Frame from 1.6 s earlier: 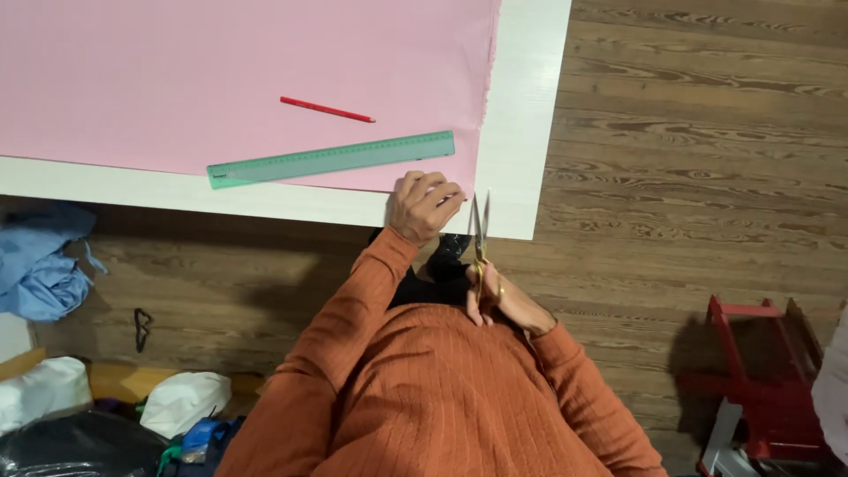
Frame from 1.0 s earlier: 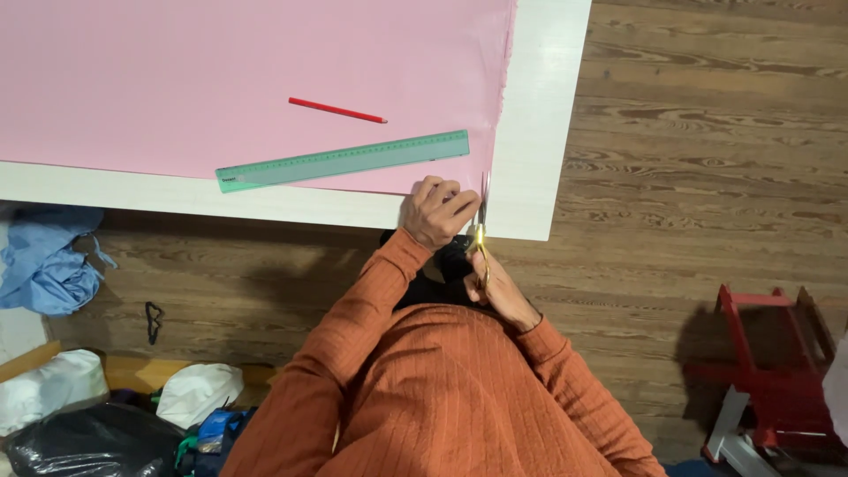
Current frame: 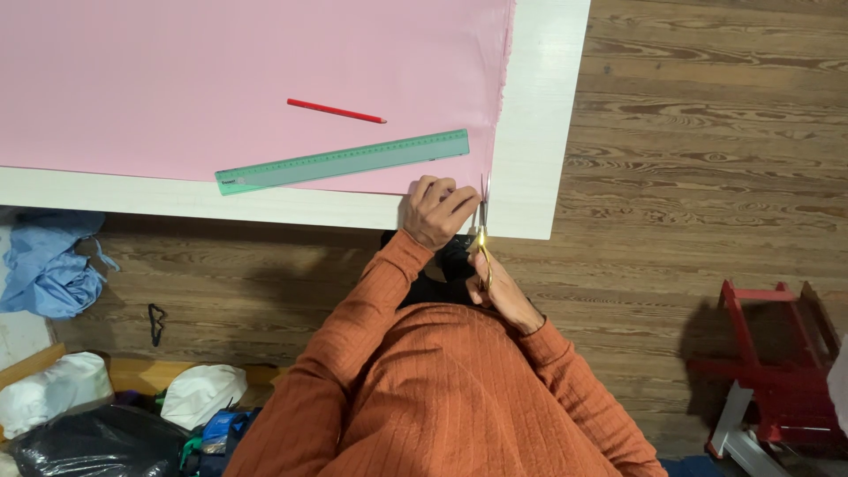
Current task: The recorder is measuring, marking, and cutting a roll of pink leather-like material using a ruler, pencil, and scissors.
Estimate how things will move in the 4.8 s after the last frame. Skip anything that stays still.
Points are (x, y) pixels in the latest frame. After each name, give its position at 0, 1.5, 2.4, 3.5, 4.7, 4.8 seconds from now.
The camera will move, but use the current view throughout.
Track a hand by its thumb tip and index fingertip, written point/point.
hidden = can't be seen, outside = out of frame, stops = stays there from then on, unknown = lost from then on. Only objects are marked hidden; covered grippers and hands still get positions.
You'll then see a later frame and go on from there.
gold-handled scissors: (482, 232) (484, 225) (487, 209) (489, 192) (487, 180) (487, 180)
right hand: (480, 253)/(464, 262) (473, 254)/(470, 268) (481, 237)/(475, 253) (483, 214)/(473, 231) (481, 201)/(465, 216) (479, 198)/(466, 219)

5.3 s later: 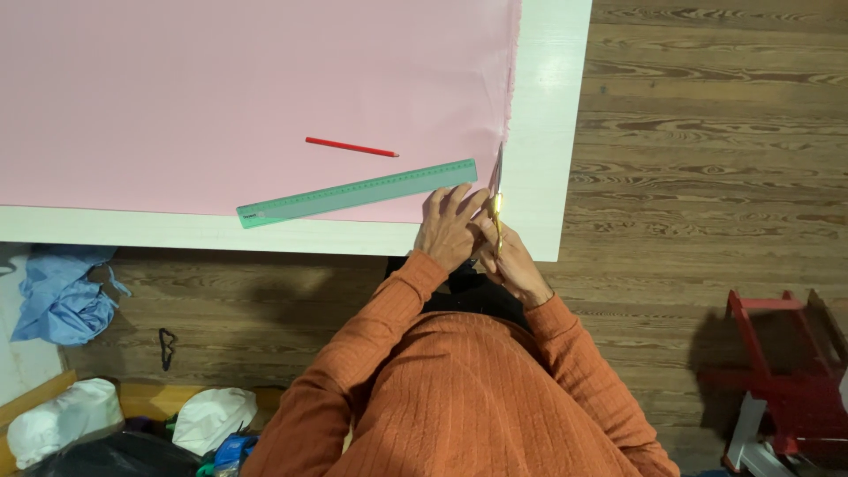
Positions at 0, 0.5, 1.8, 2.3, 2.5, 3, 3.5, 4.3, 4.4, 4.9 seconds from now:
gold-handled scissors: (497, 196) (498, 184) (495, 148) (498, 140) (497, 141) (496, 130) (495, 118) (499, 94) stops
left hand: (478, 229)/(481, 212) (481, 233)/(472, 227) (481, 241)/(467, 235) (485, 245)/(469, 236) (487, 244)/(470, 234) (489, 240)/(476, 226) (488, 240)/(480, 219) (489, 241)/(486, 209) stops
right hand: (486, 220)/(470, 230) (485, 210)/(474, 227) (492, 165)/(481, 196) (497, 158)/(484, 193) (495, 159)/(487, 189) (498, 149)/(487, 178) (494, 135)/(485, 171) (489, 113)/(490, 148) (487, 117)/(489, 149) (494, 111)/(492, 146)

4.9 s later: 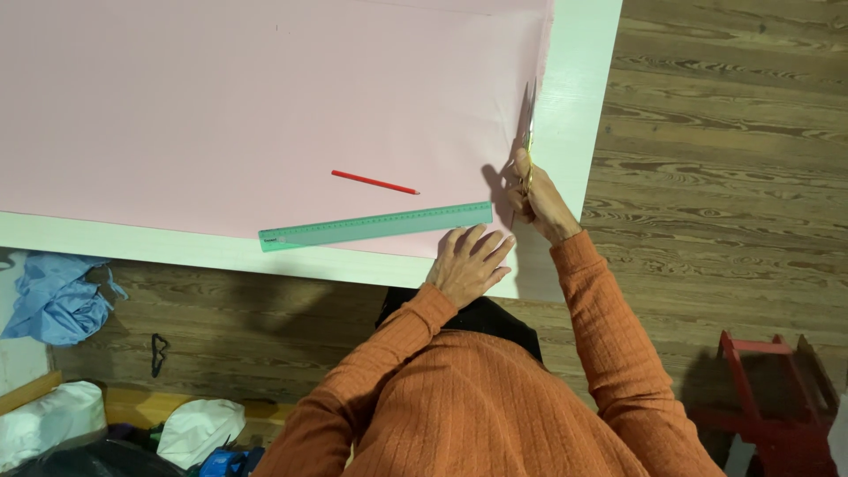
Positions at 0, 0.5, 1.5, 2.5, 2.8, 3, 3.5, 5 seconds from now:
gold-handled scissors: (527, 133) (528, 123) (535, 97) (540, 71) (542, 72) (545, 63) (545, 56) (550, 41)
right hand: (525, 149)/(518, 180) (524, 139)/(513, 172) (523, 111)/(526, 144) (540, 79)/(537, 118) (531, 84)/(537, 117) (546, 67)/(542, 107) (537, 64)/(542, 104) (556, 40)/(539, 78)

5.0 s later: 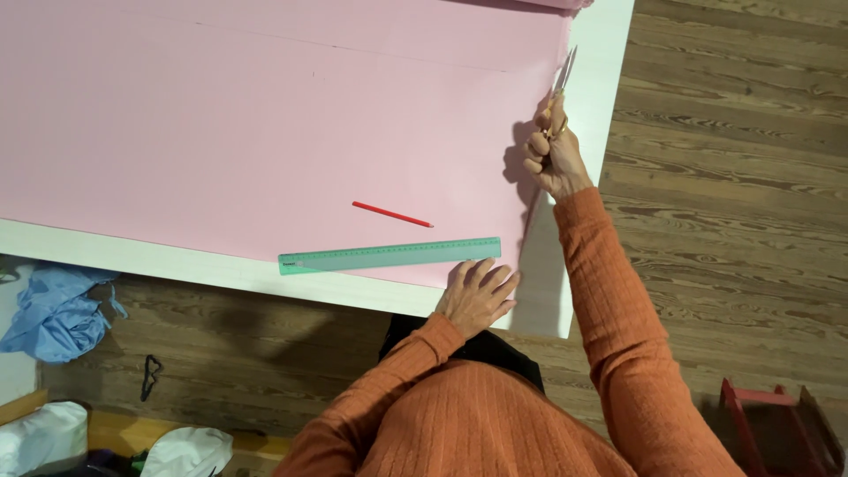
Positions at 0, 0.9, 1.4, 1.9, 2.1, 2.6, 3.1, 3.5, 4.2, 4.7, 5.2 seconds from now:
gold-handled scissors: (556, 95) (751, 302) (743, 324) (692, 284) (685, 277) (701, 272) (711, 272) (710, 276) (698, 277) stops
pink leather-like sheet: (292, 139) (292, 139) (323, 148) (306, 141) (305, 136) (282, 123) (281, 127) (286, 125) (286, 128) (289, 128) (312, 124)
thin pink offcut strip: (541, 188) (614, 198) (580, 252) hidden hidden hidden hidden hidden hidden hidden hidden
left hand: (515, 303)/(516, 273) (586, 280)/(596, 233) (480, 252)/(477, 254) (456, 237)/(454, 233) (445, 226)/(443, 224) (387, 195)/(392, 193) (374, 172)/(366, 163) (394, 161)/(382, 148) (394, 148)/(385, 137) (408, 151)/(396, 140) (471, 184)/(464, 179)
right hand: (562, 95)/(546, 127) (691, 274)/(662, 282) (661, 286)/(648, 296) (596, 251)/(622, 249) (599, 252)/(622, 254) (614, 251)/(628, 256) (623, 251)/(635, 260) stops

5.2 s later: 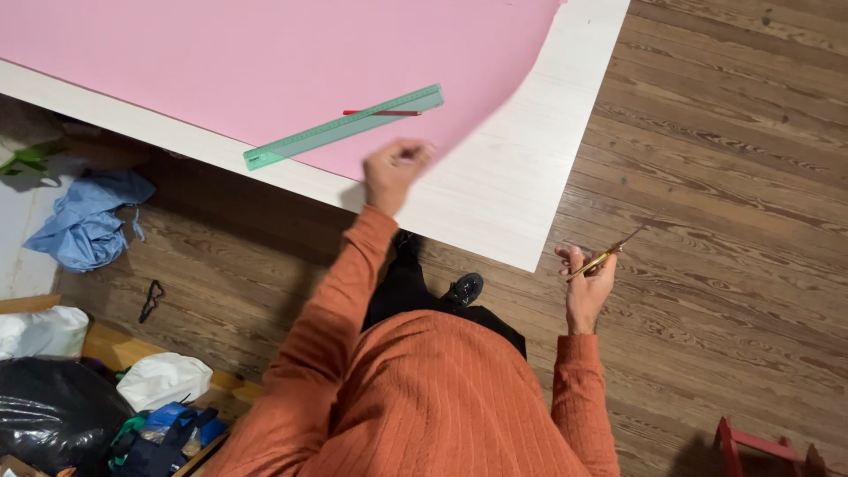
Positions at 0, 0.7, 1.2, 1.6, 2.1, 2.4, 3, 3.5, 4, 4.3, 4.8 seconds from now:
gold-handled scissors: (613, 249) (607, 243) (591, 196) (473, 122) (409, 35) stops
green plastic ruler: (344, 127) (344, 127) (393, 198) (404, 233) (411, 227) (400, 199) (414, 205) (418, 206) (429, 202) (428, 172) (413, 149)
red pencil: (383, 113) (383, 113) (383, 113) (383, 113) (459, 198) (503, 253) (512, 265) (517, 269) (465, 202) (355, 126) (346, 108)
pink leather-like sheet: (285, 72) (312, 99) stops
left hand: (430, 152)/(426, 147) (438, 200)/(438, 193) (376, 221)/(379, 195) (383, 237)/(396, 229) (393, 237)/(408, 230) (382, 212)/(394, 204) (362, 220)/(351, 188) (364, 222)/(353, 188) (373, 232)/(366, 187) (385, 214)/(380, 174) (382, 199)/(379, 162)
right hand: (576, 248)/(589, 260) (590, 246)/(589, 250) (571, 216)/(568, 210) (498, 153)/(505, 138) (467, 210)/(471, 202) (497, 262)/(508, 238) (494, 262)/(504, 240) (496, 263)/(507, 242) (490, 189)/(468, 203) (363, 143)/(377, 142) (365, 131)/(380, 132)

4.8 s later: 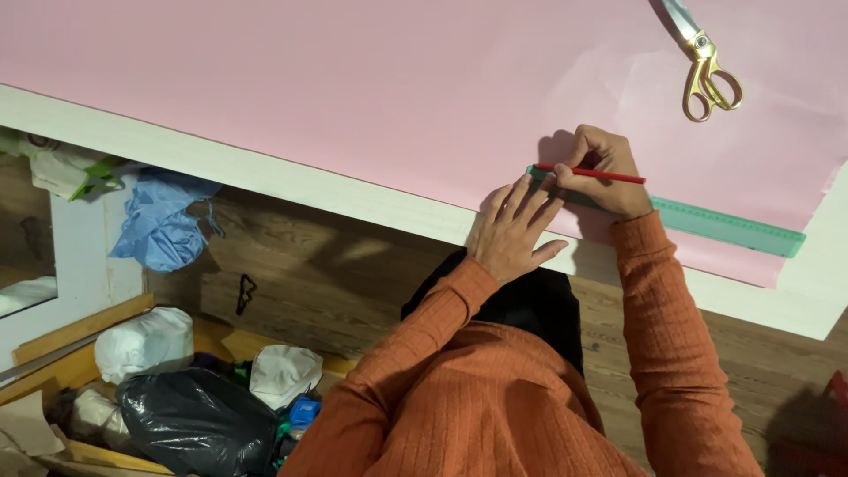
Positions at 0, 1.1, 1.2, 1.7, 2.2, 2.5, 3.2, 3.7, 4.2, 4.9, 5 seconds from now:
green plastic ruler: (662, 212) (656, 211) (654, 212) (656, 213) (657, 214) (653, 216) (653, 220) (474, 202) (526, 141) (561, 126) (560, 127)
red pencil: (588, 174) (730, 167) (733, 171) (728, 174) (598, 180) (592, 182) (594, 190) (747, 240) (746, 309) (752, 292) (752, 292)
left hand: (566, 244)/(557, 196) (568, 245)/(555, 191) (569, 245)/(554, 191) (571, 246)/(556, 192) (575, 244)/(553, 199) (570, 247)/(550, 199) (571, 249)/(551, 201) (454, 194)/(408, 136) (538, 157)/(559, 38) (547, 166)/(589, 53) (546, 165)/(589, 51)
right hand: (557, 168)/(579, 169) (689, 146)/(714, 161) (688, 147)/(712, 162) (667, 152)/(690, 163) (551, 175)/(576, 175) (551, 172)/(572, 172) (552, 171)/(576, 173) (699, 194)/(719, 197) (686, 270)/(698, 277) (688, 260)/(703, 266) (687, 259)/(701, 267)

